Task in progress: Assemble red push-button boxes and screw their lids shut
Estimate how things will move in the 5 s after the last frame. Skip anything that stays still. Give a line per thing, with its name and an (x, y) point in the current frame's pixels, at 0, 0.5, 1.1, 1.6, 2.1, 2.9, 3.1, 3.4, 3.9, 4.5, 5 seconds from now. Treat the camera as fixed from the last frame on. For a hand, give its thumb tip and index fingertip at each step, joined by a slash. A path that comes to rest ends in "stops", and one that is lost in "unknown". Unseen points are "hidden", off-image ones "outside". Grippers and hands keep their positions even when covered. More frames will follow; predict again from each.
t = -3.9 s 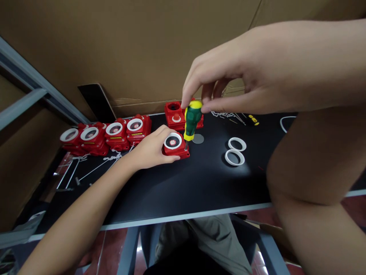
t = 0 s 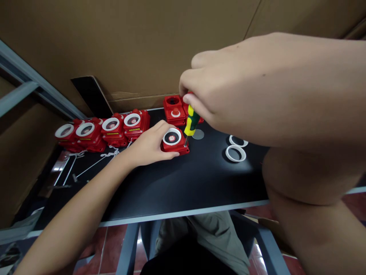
green and yellow screwdriver: hidden hidden (192, 114) (187, 117) (187, 116) (186, 120) (186, 119) (188, 119) (182, 125) (188, 123) (183, 125)
red push-button box with white ring: (175, 142) (175, 142) (175, 142) (176, 142) (175, 142) (175, 147) (175, 149) (175, 148) (174, 148) (176, 147) (171, 150)
left hand: (179, 154)/(178, 135) (179, 155)/(178, 133) (179, 155)/(178, 134) (178, 155)/(179, 134) (178, 154)/(178, 136) (177, 158)/(178, 136) (176, 160)/(178, 139) (175, 161)/(181, 136) (175, 161)/(180, 139) (175, 160)/(179, 142) (171, 164)/(180, 143)

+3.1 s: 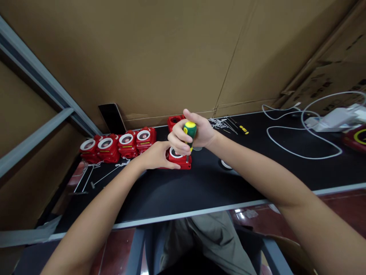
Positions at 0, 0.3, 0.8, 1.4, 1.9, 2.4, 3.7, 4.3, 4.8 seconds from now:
green and yellow screwdriver: (190, 133) (191, 133) (187, 137) (191, 136) (188, 137) hidden (194, 136) (186, 122) (198, 138)
red push-button box with white ring: (180, 158) (180, 157) (179, 158) (180, 157) (177, 159) (170, 163) (173, 162) (177, 152) (174, 163)
left hand: (181, 168)/(182, 150) (181, 168)/(184, 148) (181, 169)/(183, 150) (180, 168)/(183, 152) (177, 171)/(184, 154) (177, 168)/(178, 161) (184, 171)/(184, 157) (179, 161)/(176, 147) (183, 171)/(184, 161)
right hand: (184, 105)/(189, 139) (181, 125)/(195, 139) (174, 126)/(188, 141) (185, 117)/(187, 142) (181, 134)/(190, 149) (166, 125)/(187, 150) (178, 130)/(199, 147) (179, 105)/(184, 131) (184, 128)/(206, 154)

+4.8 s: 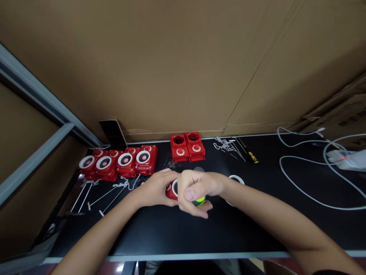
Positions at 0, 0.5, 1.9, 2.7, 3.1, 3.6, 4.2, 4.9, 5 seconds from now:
green and yellow screwdriver: (199, 200) (194, 169) (271, 126) (246, 142) (237, 148) (224, 152) (205, 168) (202, 172) (202, 172)
red push-button box with white ring: (173, 190) (178, 179) (179, 174) (179, 177) (179, 177) (180, 179) (181, 182) stops
left hand: (181, 202)/(184, 189) (179, 189)/(179, 173) (178, 184)/(177, 166) (178, 185)/(177, 168) (178, 186)/(177, 169) (178, 188)/(178, 169) (179, 192)/(181, 175) (180, 194)/(180, 178) (181, 194)/(181, 178)
right hand: (183, 199)/(207, 214) (180, 157)/(197, 180) (269, 100)/(261, 138) (234, 143)/(241, 146) (229, 151)/(229, 150) (214, 153)/(214, 152) (194, 169)/(194, 169) (190, 173)/(189, 171) (190, 173)/(190, 172)

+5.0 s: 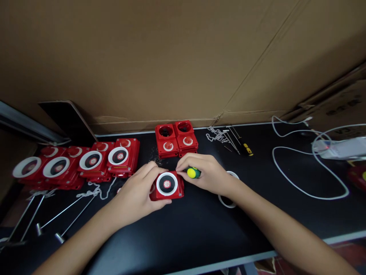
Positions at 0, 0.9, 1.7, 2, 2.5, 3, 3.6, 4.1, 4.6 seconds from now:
green and yellow screwdriver: (194, 173) (239, 138) (195, 153) (196, 146) (192, 144) (185, 168) (195, 162) (195, 167) (184, 154)
left hand: (168, 199)/(168, 180) (170, 199)/(167, 177) (171, 199)/(167, 174) (171, 199)/(167, 173) (172, 200)/(168, 173) stops
right hand: (179, 175)/(179, 174) (250, 82)/(228, 145) (190, 116)/(190, 155) (188, 108)/(193, 147) (187, 101)/(190, 148) (166, 139)/(177, 161) (164, 168)/(208, 159) (178, 142)/(164, 156) (170, 120)/(175, 166)

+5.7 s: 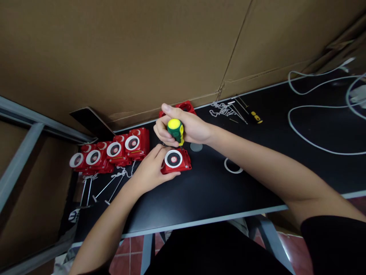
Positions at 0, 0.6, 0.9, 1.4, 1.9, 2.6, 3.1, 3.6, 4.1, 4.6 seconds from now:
green and yellow screwdriver: (176, 131) (180, 136) (180, 137) (176, 130) (177, 134) (181, 127) (178, 130) (184, 130) (190, 135) (181, 131)
right hand: (156, 105)/(170, 139) (167, 125)/(167, 146) (167, 127)/(170, 134) (163, 105)/(164, 141) (172, 129)/(164, 135) (172, 95)/(177, 141) (168, 111)/(170, 135) (176, 131)/(172, 131) (168, 117)/(177, 140) (166, 119)/(177, 134)

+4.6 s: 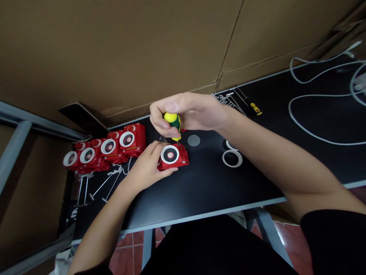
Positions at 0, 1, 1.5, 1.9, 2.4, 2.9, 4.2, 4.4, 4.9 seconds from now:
right hand: (156, 112)/(170, 129) (149, 135)/(180, 113) (181, 128)/(153, 126) (175, 124)/(162, 130) (160, 133)/(161, 117) (152, 129)/(176, 115) (169, 122)/(169, 121) (164, 123)/(168, 121) (154, 125)/(165, 119)

